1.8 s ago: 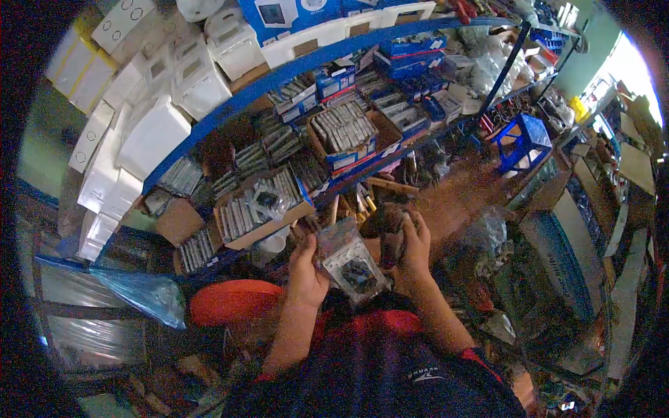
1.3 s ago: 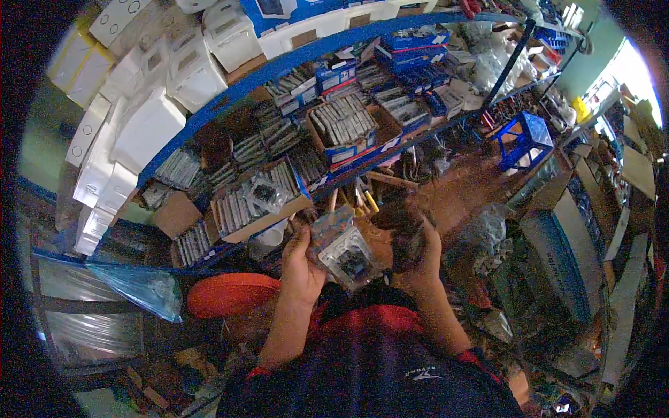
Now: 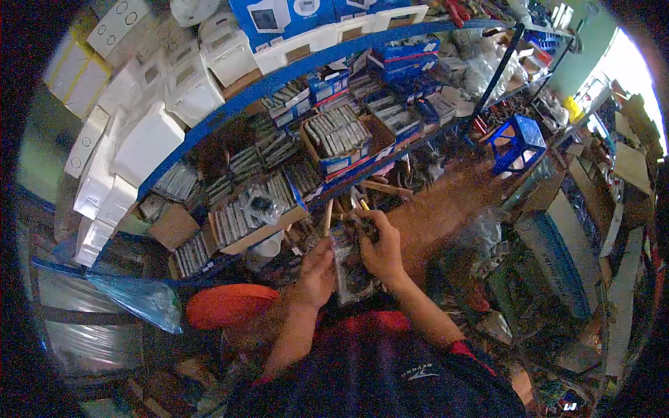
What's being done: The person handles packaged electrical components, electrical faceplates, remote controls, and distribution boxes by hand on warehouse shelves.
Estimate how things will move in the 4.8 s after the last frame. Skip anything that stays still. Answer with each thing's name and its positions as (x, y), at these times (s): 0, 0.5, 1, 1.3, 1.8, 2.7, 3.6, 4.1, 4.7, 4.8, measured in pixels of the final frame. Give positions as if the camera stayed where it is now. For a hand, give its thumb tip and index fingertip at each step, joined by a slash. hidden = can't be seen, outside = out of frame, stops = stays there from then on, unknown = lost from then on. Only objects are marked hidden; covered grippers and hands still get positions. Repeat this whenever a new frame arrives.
bagged white socket faceplate: (351, 272) (342, 262) (345, 270) (347, 267) (350, 277) (344, 280) (343, 274) (319, 249) (332, 252) (317, 242)
dark cleaning rag: (361, 230) (354, 222) (348, 223) (383, 214) (349, 246) (350, 248) (400, 222) (356, 254) (352, 225) (340, 237)
left hand: (327, 252)/(339, 233) (358, 282)/(340, 250) (355, 294)/(348, 261) (352, 290)/(342, 259) (359, 292)/(349, 261) (355, 299)/(349, 272) (344, 292)/(339, 268) (323, 255)/(318, 246) (341, 267)/(334, 254) (330, 255)/(328, 243)
right hand: (362, 231)/(363, 218) (353, 232)/(357, 216) (345, 229)/(350, 210) (388, 202)/(391, 184) (348, 249)/(348, 235) (352, 251)/(353, 241) (396, 216)/(400, 206) (348, 271)/(353, 250) (355, 230)/(357, 207) (341, 259)/(340, 232)

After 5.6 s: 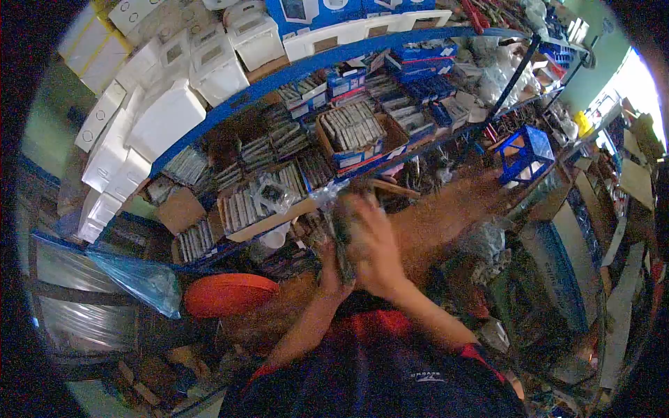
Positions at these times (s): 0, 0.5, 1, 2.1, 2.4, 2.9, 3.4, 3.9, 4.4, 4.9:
bagged white socket faceplate: (330, 214) (333, 226) (319, 254) (309, 201) (313, 191) (301, 211) (319, 228) (329, 213) (319, 219) (320, 220)
dark cleaning rag: (348, 217) (350, 286) (330, 201) (342, 233) (338, 206) (364, 267) (403, 252) (352, 230) (351, 231) (380, 228)
left hand: (322, 241)/(344, 223) (312, 237)/(337, 221) (312, 237)/(334, 221) (300, 230)/(327, 215) (313, 240)/(332, 222) (265, 217)/(308, 190) (292, 231)/(322, 216) (314, 238)/(346, 225) (291, 230)/(314, 213) (289, 227)/(315, 207)
right hand: (349, 244)/(350, 216) (357, 300)/(353, 286) (327, 271)/(316, 238) (334, 286)/(328, 265) (330, 260)/(324, 233) (378, 294)/(374, 280) (433, 254)/(410, 229) (345, 269)/(347, 247) (338, 261)/(353, 227) (376, 236)/(383, 226)

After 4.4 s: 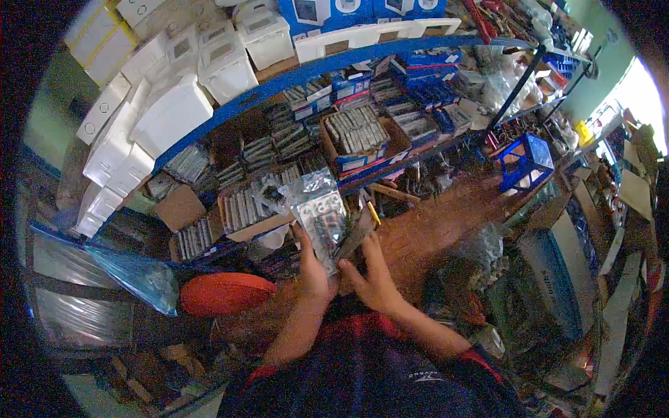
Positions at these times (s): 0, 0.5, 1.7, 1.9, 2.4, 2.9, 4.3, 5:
bagged white socket faceplate: (323, 222) (324, 223) (333, 231) (308, 227) (341, 278) (306, 216) (245, 249) (242, 204)
dark cleaning rag: (355, 235) (385, 233) (348, 284) (358, 271) (329, 216) (318, 259) (244, 190) (244, 221)
left hand: (295, 232)/(318, 216) (294, 230)/(320, 210) (305, 239)/(340, 225) (285, 233)/(325, 220) (321, 253)/(336, 235) (293, 244)/(311, 235) (232, 216)/(254, 212) (227, 202)/(251, 202)
right hand: (341, 264)/(358, 231) (380, 241)/(387, 231) (338, 282)/(350, 282) (356, 284)/(364, 279) (331, 256)/(327, 239) (337, 299)/(338, 293) (233, 222)/(238, 207) (238, 255)/(239, 242)

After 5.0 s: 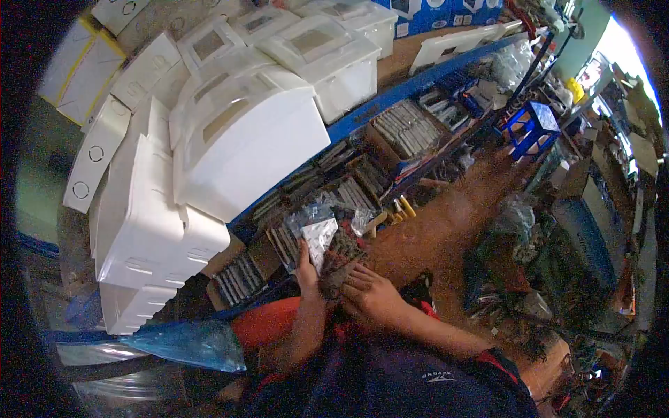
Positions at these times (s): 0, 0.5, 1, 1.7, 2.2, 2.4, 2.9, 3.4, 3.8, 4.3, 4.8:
bagged white socket faceplate: (318, 238) (328, 240) (277, 216) hidden hidden hidden hidden hidden hidden hidden hidden
dark cleaning rag: (341, 261) (389, 270) (443, 267) (404, 299) (404, 302) (402, 299) (405, 298) (415, 307) (412, 312) (406, 317) (422, 312)
bagged socket with black back: (326, 205) (326, 205) (326, 205) (326, 205) (326, 205) (326, 205) (326, 205) (292, 182) (252, 167) hidden hidden
left hand: (300, 240)/(327, 233) (302, 232)/(321, 225) (274, 210)/(268, 202) (248, 190)/(252, 175) (254, 189)/(253, 181) (251, 187)/(250, 181) (339, 220)/(350, 197) (302, 196)/(290, 177) (253, 172)/(248, 160) (256, 175)/(251, 166) (251, 192)/(243, 186)
right hand: (345, 301)/(342, 287) (404, 281)/(399, 270) (442, 266)/(440, 259) (412, 297)/(414, 295) (406, 298)/(408, 292) (406, 295)/(408, 290) (413, 299)/(414, 294) (419, 303)/(421, 298) (415, 309)/(418, 306) (411, 311)/(414, 309) (425, 305)/(427, 300)

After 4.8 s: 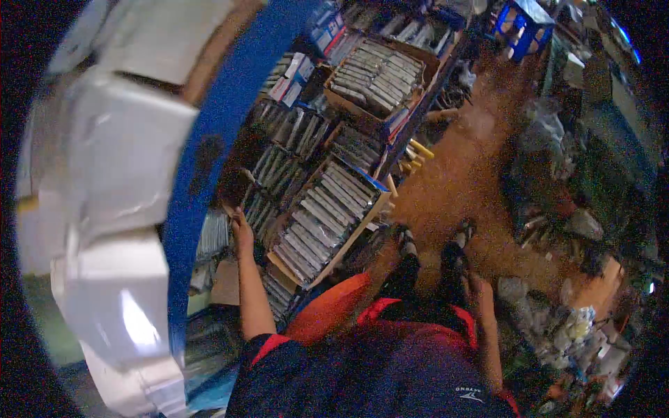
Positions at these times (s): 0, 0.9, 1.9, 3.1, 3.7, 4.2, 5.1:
dark cleaning rag: (463, 289) (490, 239) hidden (481, 240) (534, 257) (521, 260) (522, 257)
blue and red carton full of packaged faceplates: (376, 79) (376, 79) (376, 79) (376, 79) (376, 79) (380, 78) (336, 77)
small open carton of packaged faceplates: (282, 75) hidden hidden (253, 159) (241, 161) stops
left hand: (243, 214)/(234, 209) (301, 281)/(308, 273) (212, 224)/(210, 222) (251, 182)/(259, 177) (376, 90)/(366, 101) (369, 103)/(361, 110) (326, 126)/(319, 116)
right hand: (465, 281)/(467, 273) (486, 232)/(482, 221) (265, 156)/(264, 139) (488, 230)/(483, 225) (541, 241)/(535, 235) (530, 248)/(529, 240) (531, 240)/(528, 237)

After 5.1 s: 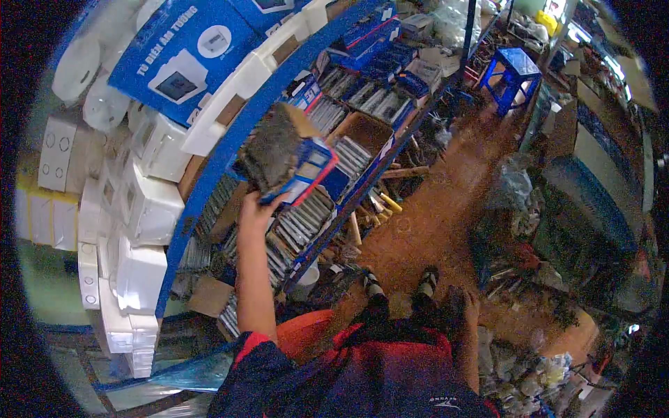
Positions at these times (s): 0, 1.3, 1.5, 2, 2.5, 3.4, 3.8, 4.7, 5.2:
dark cleaning rag: (455, 307) (441, 316) (446, 321) (439, 340) (432, 339) (480, 251) hidden hidden (497, 186)
blue and red carton full of packaged faceplates: (284, 157) (251, 133) (253, 132) (256, 129) (261, 152) hidden hidden hidden hidden
left hand: (275, 192)/(273, 183) (215, 141)/(220, 134) (237, 156)/(234, 147) (249, 150)/(249, 143) (269, 169)/(262, 161) (371, 237)/(371, 233) (351, 161)/(352, 160) (390, 119)/(380, 111) (399, 107)/(388, 101)
right hand: (464, 293)/(464, 290) (448, 306)/(452, 303) (454, 311)/(457, 307) (448, 333)/(456, 329) (447, 330)/(450, 328) (484, 240)/(485, 235) (482, 274)/(489, 275) (489, 227)/(496, 230) (494, 182)/(499, 182)

